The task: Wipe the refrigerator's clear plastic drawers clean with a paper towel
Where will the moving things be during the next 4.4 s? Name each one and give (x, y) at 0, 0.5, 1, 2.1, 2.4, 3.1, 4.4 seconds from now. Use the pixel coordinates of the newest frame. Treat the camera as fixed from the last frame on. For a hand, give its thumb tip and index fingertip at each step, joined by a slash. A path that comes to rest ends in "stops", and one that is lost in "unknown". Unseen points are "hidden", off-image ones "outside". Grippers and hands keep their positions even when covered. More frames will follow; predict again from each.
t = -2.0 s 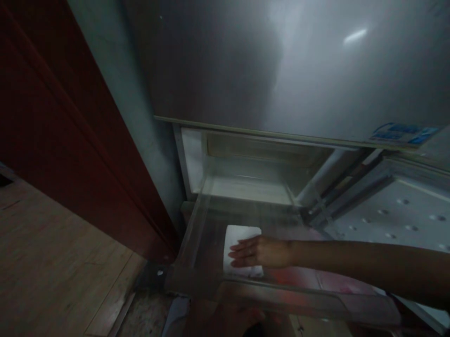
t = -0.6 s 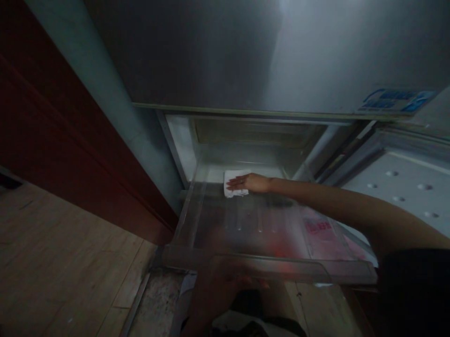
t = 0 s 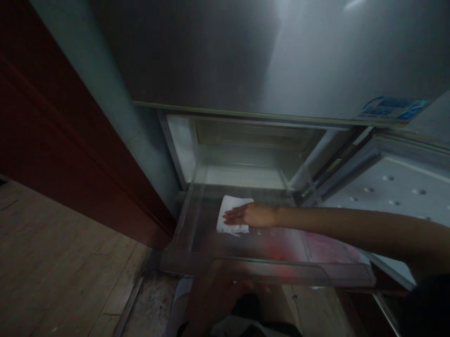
white paper towel: (234, 215) (237, 183) (235, 194) (233, 198) (236, 231) (237, 185) (238, 210)
left hand: (257, 279)/(268, 291) (252, 280)/(256, 280) (252, 288)/(265, 291) (251, 285)/(263, 282) (255, 280)/(262, 280) (253, 282)/(257, 290) (251, 282)/(260, 291)
right hand: (238, 221)/(224, 226) (241, 187)/(228, 191) (241, 200)/(227, 201) (241, 204)/(225, 207) (239, 240)/(227, 250) (243, 192)/(228, 194) (244, 217)/(228, 224)

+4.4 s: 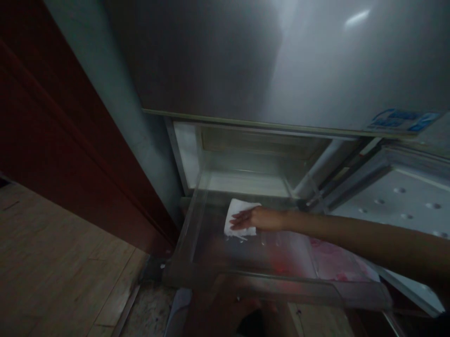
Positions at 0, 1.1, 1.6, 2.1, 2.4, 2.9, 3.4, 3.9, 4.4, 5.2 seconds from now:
white paper towel: (241, 218) (240, 214) (239, 207) (238, 195) (244, 245) (239, 182) (239, 226) (236, 200) (235, 204) (236, 180)
left hand: (257, 298)/(266, 309) (253, 302)/(264, 308) (263, 294)/(263, 285) (262, 289)/(262, 278) (260, 290)/(260, 283) (259, 300)/(260, 284) (261, 295)/(262, 290) (259, 292)/(259, 285) (261, 303)/(262, 288) (259, 298)/(269, 304)
right hand: (248, 225)/(231, 233) (247, 223)/(231, 225) (244, 211)/(230, 215) (246, 204)/(230, 203) (246, 253)/(231, 262) (243, 187)/(229, 189) (243, 235)/(227, 240) (239, 203)/(226, 207) (243, 213)/(227, 213) (239, 183)/(225, 184)

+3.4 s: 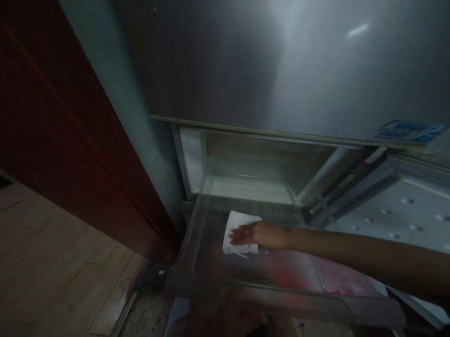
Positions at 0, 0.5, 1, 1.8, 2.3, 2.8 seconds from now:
white paper towel: (241, 233) (239, 205) (237, 210) (238, 185) (238, 253) (246, 186)
left hand: (266, 307)/(266, 302) (262, 305)/(262, 297) (265, 317)/(266, 300) (263, 311)/(273, 318) (262, 315)/(271, 331) (259, 316)/(266, 313)
right hand: (246, 243)/(229, 248) (241, 209)/(228, 213) (245, 219)/(229, 219) (241, 188)/(228, 189) (241, 264)/(226, 271) (249, 192)/(235, 192)

